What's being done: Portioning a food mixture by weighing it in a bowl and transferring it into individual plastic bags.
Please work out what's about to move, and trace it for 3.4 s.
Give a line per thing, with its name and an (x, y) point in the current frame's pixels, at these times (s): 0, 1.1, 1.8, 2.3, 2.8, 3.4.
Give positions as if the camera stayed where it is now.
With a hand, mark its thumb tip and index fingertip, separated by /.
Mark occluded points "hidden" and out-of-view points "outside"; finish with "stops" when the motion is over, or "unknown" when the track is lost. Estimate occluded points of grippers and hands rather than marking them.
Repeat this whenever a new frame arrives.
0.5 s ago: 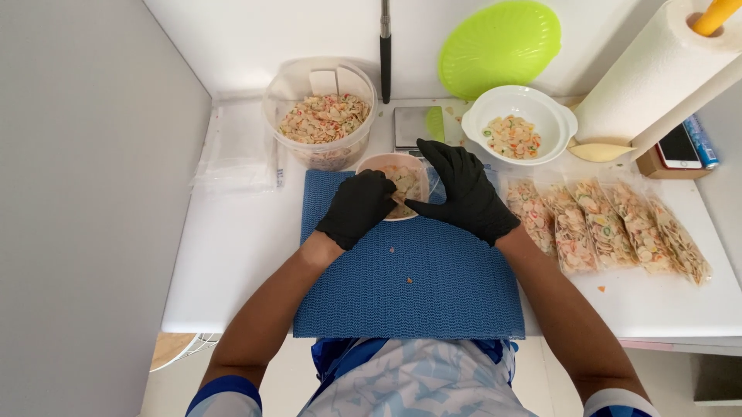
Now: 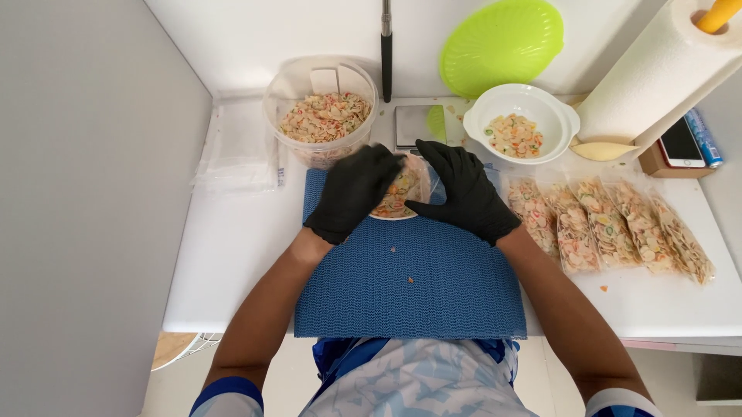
left hand: (401, 171)/(398, 170) (401, 192)/(396, 182) (394, 168)/(397, 159) (394, 175)/(390, 176) (396, 184)/(390, 164) (391, 166)/(390, 164)

